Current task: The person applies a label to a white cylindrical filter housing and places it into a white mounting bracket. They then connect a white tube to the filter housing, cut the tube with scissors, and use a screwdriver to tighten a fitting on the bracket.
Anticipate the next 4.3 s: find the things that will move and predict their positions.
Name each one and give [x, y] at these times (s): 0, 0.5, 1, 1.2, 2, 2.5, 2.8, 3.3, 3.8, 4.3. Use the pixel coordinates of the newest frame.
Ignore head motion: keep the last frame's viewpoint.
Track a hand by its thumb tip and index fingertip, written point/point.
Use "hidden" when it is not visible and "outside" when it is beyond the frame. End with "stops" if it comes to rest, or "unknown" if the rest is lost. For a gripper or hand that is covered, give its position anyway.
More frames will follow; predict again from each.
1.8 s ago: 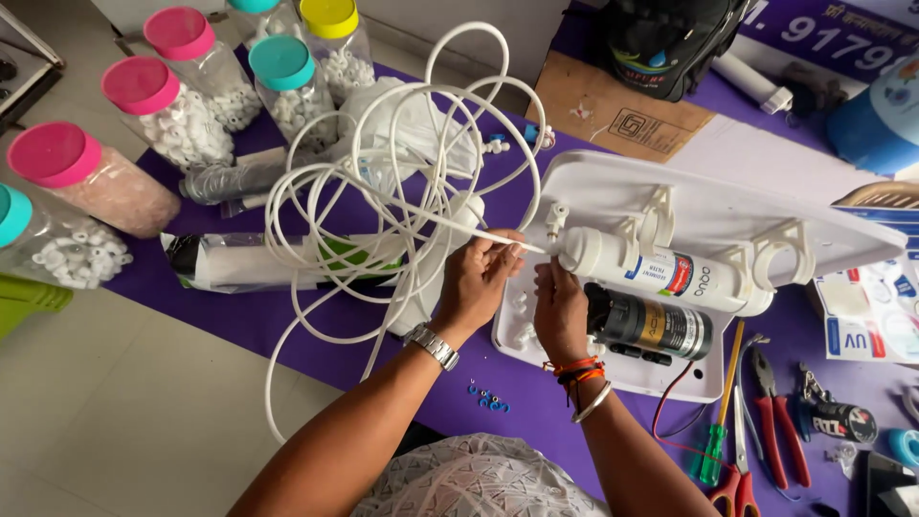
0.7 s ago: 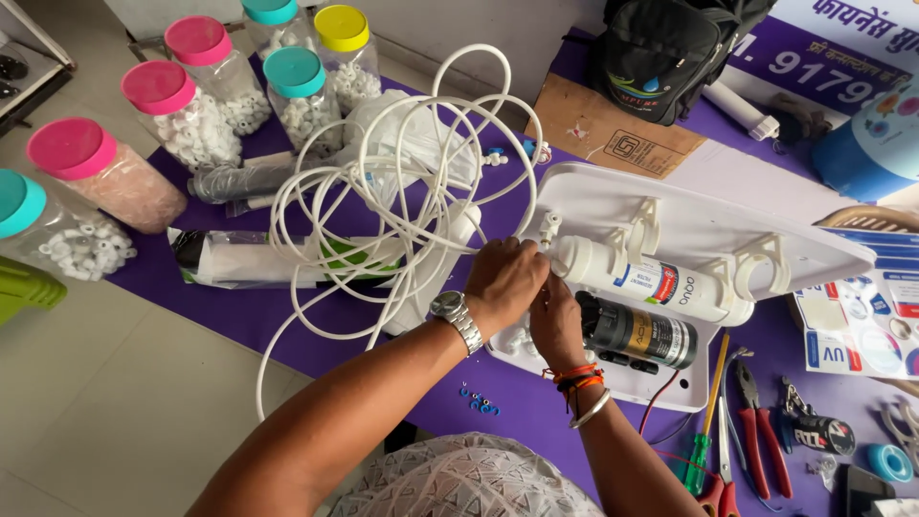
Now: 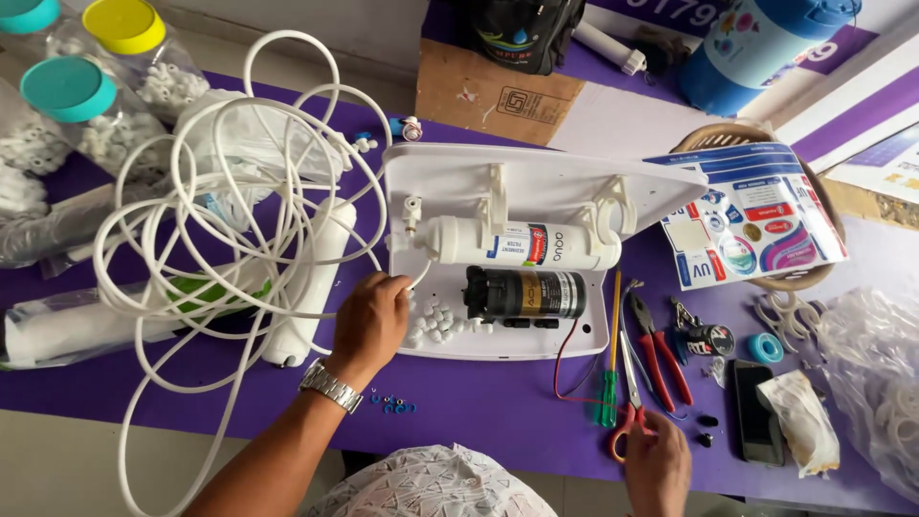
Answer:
coil of white tubing: [223, 237] [239, 238] [249, 241] [250, 235] [254, 233] [255, 237] [242, 230] stops
red-handled scissors: [633, 409] [639, 414] [562, 403] [498, 394] [441, 333] [441, 327] [438, 320] [577, 396] [649, 377] [629, 388]
left hand: [405, 293]/[407, 284] [403, 296]/[406, 288] [405, 297]/[407, 289] [409, 297]/[409, 290] [408, 300]/[405, 299] [409, 305]/[405, 303] [411, 309]/[410, 306] [348, 331]/[351, 327] [438, 302]/[435, 302] [467, 248]/[452, 245]
right hand: [628, 420]/[641, 410] [637, 450]/[652, 448] unknown

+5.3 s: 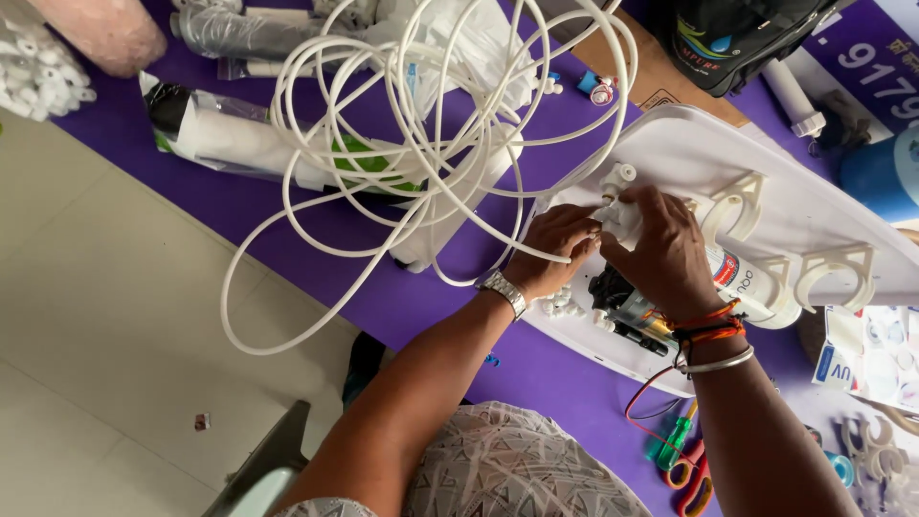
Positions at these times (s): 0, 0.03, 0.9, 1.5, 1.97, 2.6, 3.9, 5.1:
screwdriver with yellow shaft and green handle: [686, 419] [686, 419] [686, 419] [686, 419] [686, 419] [710, 396] [563, 146] [611, 284]
left hand: [597, 239]/[596, 229] [597, 238]/[596, 229] [591, 261]/[587, 249] [566, 273]/[585, 255] [575, 285]/[586, 257] [582, 326]/[586, 294] [529, 33]/[548, 105] [595, 283]/[551, 273]
right hand: [605, 239]/[623, 199] [605, 240]/[620, 203] [603, 237]/[609, 225] [605, 229]/[610, 211] [618, 309]/[633, 284] [687, 427]/[697, 434] [621, 396]/[646, 366] [678, 335]/[683, 307]

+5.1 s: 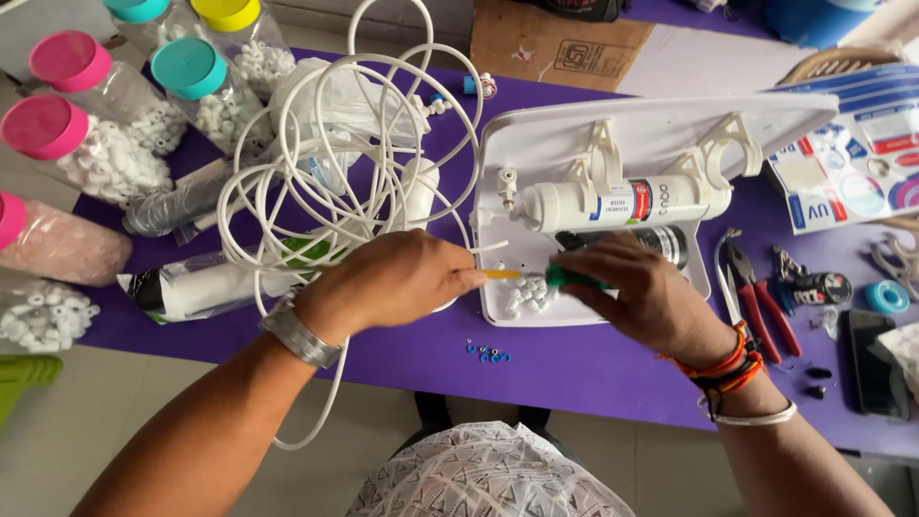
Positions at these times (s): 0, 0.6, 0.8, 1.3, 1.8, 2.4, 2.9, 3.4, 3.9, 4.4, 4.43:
screwdriver with yellow shaft and green handle: [495, 274] [541, 372] [560, 412] [571, 402] [534, 358] [501, 327] [550, 314] [595, 301] [694, 400] [703, 321] [684, 323]
short piece of white tube: hidden [559, 235] [559, 235] hidden hidden [503, 225] [507, 221] [503, 214] [483, 232] [512, 276] [518, 283]
left hand: [480, 282]/[448, 289] [567, 397]/[545, 381] [595, 449]/[564, 421] [611, 463]/[592, 404] [510, 231]/[491, 224] [507, 193]/[514, 198] [510, 193]/[515, 202] [504, 192]/[512, 198] [487, 225]/[493, 224] [516, 281]/[519, 265] [522, 289]/[524, 269]
right hand: [574, 286]/[565, 263] [620, 428]/[613, 417] [644, 479]/[611, 491] [612, 515]/[604, 461] [535, 479]/[557, 432] [475, 448]/[507, 399] [559, 425]/[564, 374] [645, 392]/[627, 359] [685, 482]/[694, 454] [645, 365]/[667, 348] [624, 362]/[641, 339]

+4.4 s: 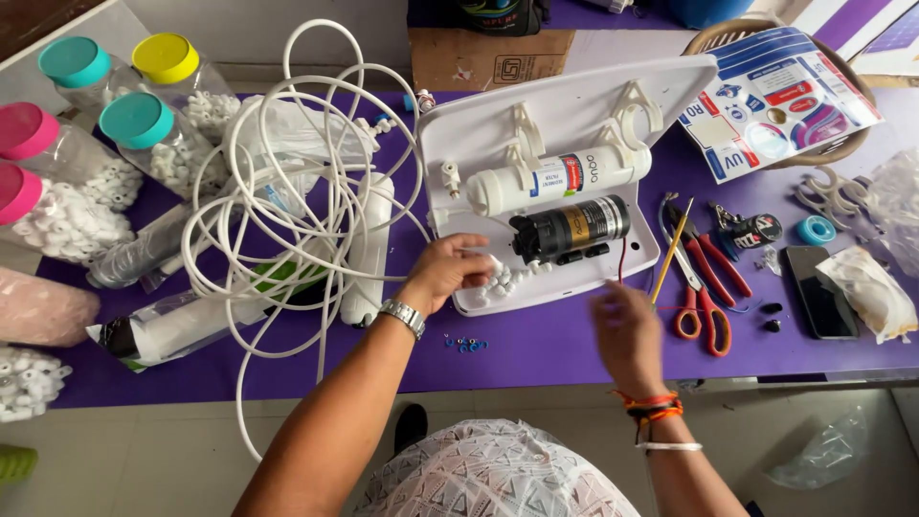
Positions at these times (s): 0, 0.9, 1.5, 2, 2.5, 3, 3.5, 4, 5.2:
short piece of white tube: [485, 258] [490, 235] [493, 240] [488, 243] [482, 239] [474, 241] [476, 249] [473, 248] [460, 223]
small white elbow fitting: hidden [506, 277] [503, 250] [496, 246] [485, 245] [478, 248] [482, 256] [478, 251] [469, 224]
left hand: [487, 259]/[488, 244] [487, 220]/[486, 229] [490, 224]/[487, 232] [493, 228]/[487, 236] [469, 195]/[479, 197] [465, 192]/[469, 197] [473, 199]/[470, 205] [471, 197]/[469, 204] [452, 229]/[452, 217]
right hand: [592, 307]/[603, 284] [504, 281]/[505, 270] [496, 243]/[501, 242] [496, 239]/[495, 248] [472, 243]/[484, 238] [469, 246]/[478, 246] [480, 248]/[475, 260] [469, 250]/[476, 248] [459, 225]/[462, 209]

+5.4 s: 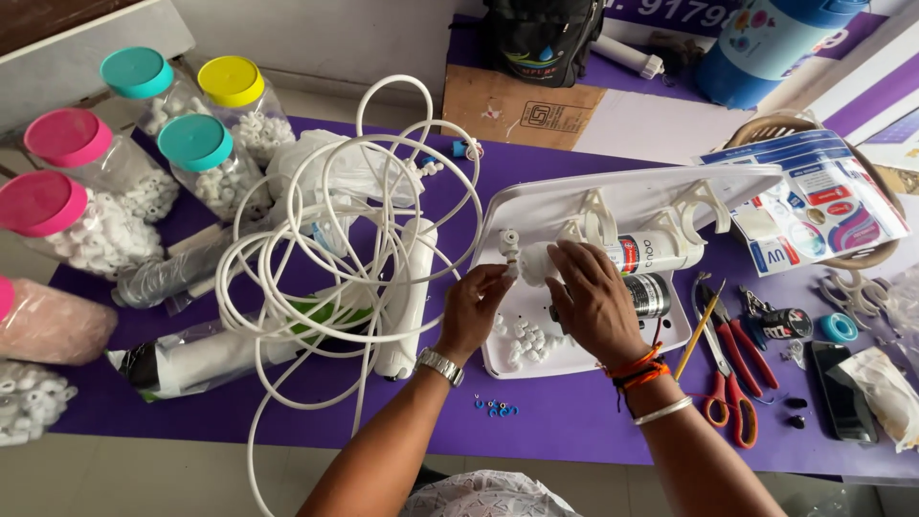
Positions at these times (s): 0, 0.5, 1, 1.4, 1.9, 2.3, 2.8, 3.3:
left hand: [510, 281]/[511, 273] [517, 272]/[515, 273] [506, 275]/[508, 271] [514, 272]/[515, 275] [516, 288]/[520, 275] [514, 298]/[506, 282] [522, 431]/[521, 404] [507, 478]/[501, 454]
right hand: [552, 279]/[556, 253] [547, 282]/[547, 245] [551, 293]/[543, 238] [551, 291]/[543, 238] [554, 287]/[548, 232] [542, 302]/[551, 249] [559, 499]/[572, 472] outside/[584, 505]

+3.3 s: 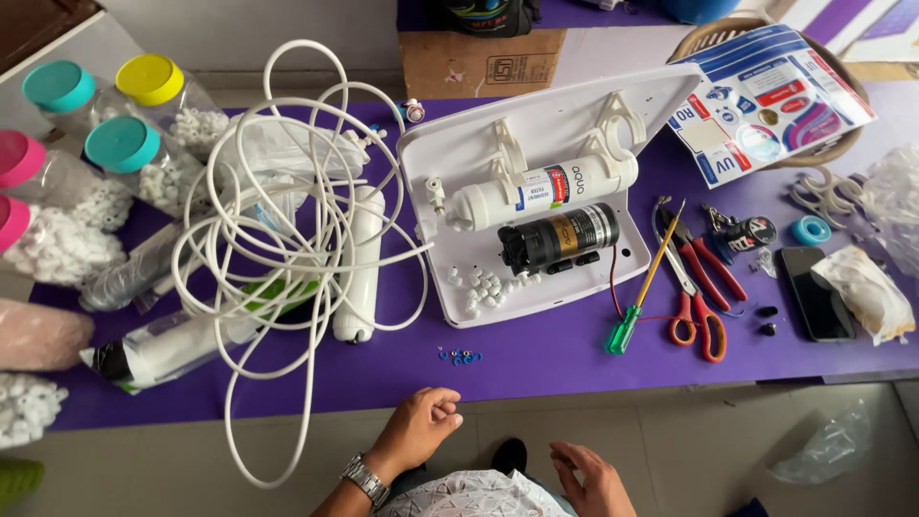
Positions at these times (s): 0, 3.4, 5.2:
grey plastic-wrapped filter cartridge: [132, 270] [132, 270] [190, 289]
left hand: [459, 419]/[457, 399] [513, 448]/[500, 469] [184, 307]/[176, 271]
right hand: [559, 464]/[555, 442] [609, 422]/[626, 419] unknown

